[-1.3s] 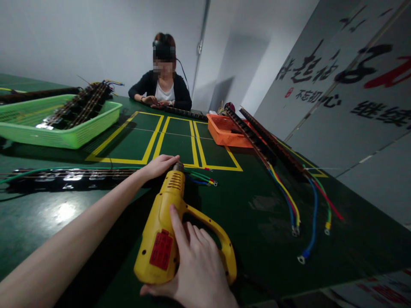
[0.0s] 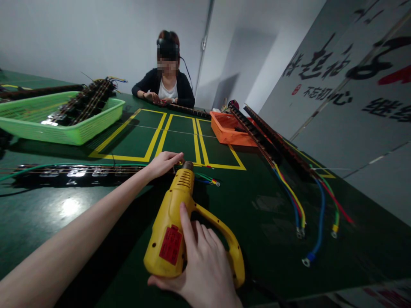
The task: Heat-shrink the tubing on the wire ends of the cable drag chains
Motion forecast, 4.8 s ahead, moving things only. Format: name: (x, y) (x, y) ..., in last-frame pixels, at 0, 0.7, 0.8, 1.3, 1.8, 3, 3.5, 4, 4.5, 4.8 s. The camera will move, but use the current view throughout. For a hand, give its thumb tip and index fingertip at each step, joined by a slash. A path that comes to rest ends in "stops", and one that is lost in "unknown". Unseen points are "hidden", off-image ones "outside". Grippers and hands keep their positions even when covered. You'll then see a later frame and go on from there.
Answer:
yellow heat gun: (172, 224) (195, 220) (201, 219) (189, 222) (166, 227) (174, 229) (172, 230) (201, 225) (194, 225) (167, 228)
right hand: (146, 288)/(184, 202) (176, 271)/(204, 201) (183, 269)/(211, 201) (165, 277)/(197, 203) (140, 289)/(175, 206) (147, 289)/(183, 208) (147, 297)/(179, 209) (183, 280)/(212, 207) (172, 282)/(204, 207) (140, 293)/(177, 207)

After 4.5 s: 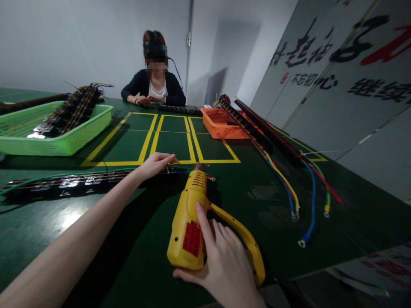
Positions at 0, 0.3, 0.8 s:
yellow heat gun: (190, 221) (163, 227) (173, 224)
right hand: (173, 278)/(198, 202) (142, 292)/(172, 205) (155, 281)/(180, 204)

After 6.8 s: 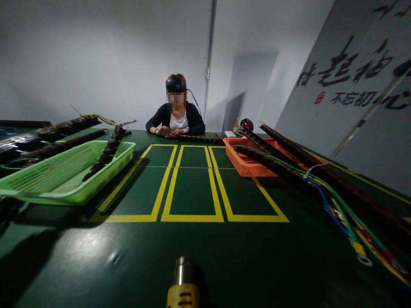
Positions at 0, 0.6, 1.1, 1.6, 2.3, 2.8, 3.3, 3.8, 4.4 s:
black cable drag chain with short wires: hidden hidden (90, 245) (86, 261) (96, 254) (82, 258) (83, 253) (78, 259) (80, 256)

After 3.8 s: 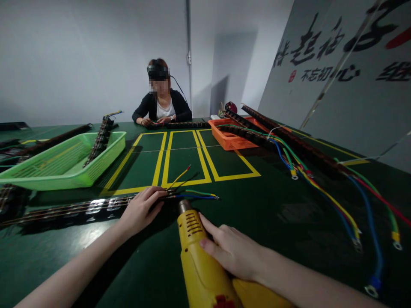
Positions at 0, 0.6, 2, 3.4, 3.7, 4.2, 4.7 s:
yellow heat gun: (204, 265) (199, 264) (207, 257) (223, 245) (227, 247) (202, 252) (184, 253)
left hand: (163, 200)/(169, 194) (167, 200)/(170, 194) (183, 191)/(185, 186) (181, 185)/(180, 184) (179, 186)/(180, 183) (178, 186)/(180, 184) (178, 190)/(181, 183)
right hand: (197, 239)/(197, 211) (188, 230)/(189, 204) (198, 214)/(199, 195) (221, 205)/(220, 189) (226, 205)/(224, 189) (201, 210)/(203, 190) (186, 214)/(191, 190)

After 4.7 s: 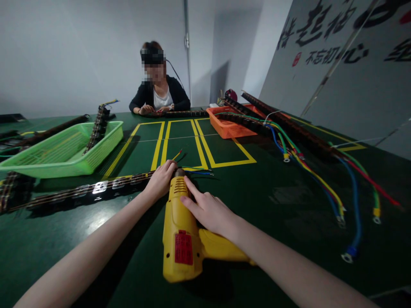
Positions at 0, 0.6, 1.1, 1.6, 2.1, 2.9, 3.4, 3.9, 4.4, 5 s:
yellow heat gun: (180, 229) (202, 229) (214, 231) (179, 232) (176, 229) (220, 231) (196, 233) (198, 234) (231, 234) (224, 232)
right hand: (182, 195)/(188, 175) (204, 194)/(206, 178) (214, 194)/(216, 178) (181, 197)/(188, 177) (180, 195)/(185, 176) (220, 196)/(219, 179) (196, 198)/(198, 178) (199, 198)/(200, 180) (228, 196)/(227, 181) (221, 195)/(221, 179)

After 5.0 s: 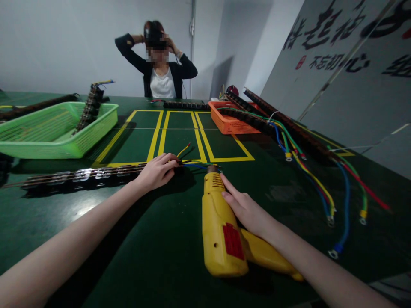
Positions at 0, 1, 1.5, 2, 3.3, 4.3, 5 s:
yellow heat gun: (222, 226) (193, 226) (221, 231) (226, 231) (184, 235) stops
left hand: (174, 169)/(179, 168) (175, 170)/(181, 164) (176, 170)/(184, 164) stops
right hand: (222, 189)/(221, 174) (194, 191)/(197, 173) (221, 193)/(220, 177) (226, 194)/(225, 176) (166, 200)/(167, 184) (84, 270)/(95, 218) (92, 266)/(94, 219)

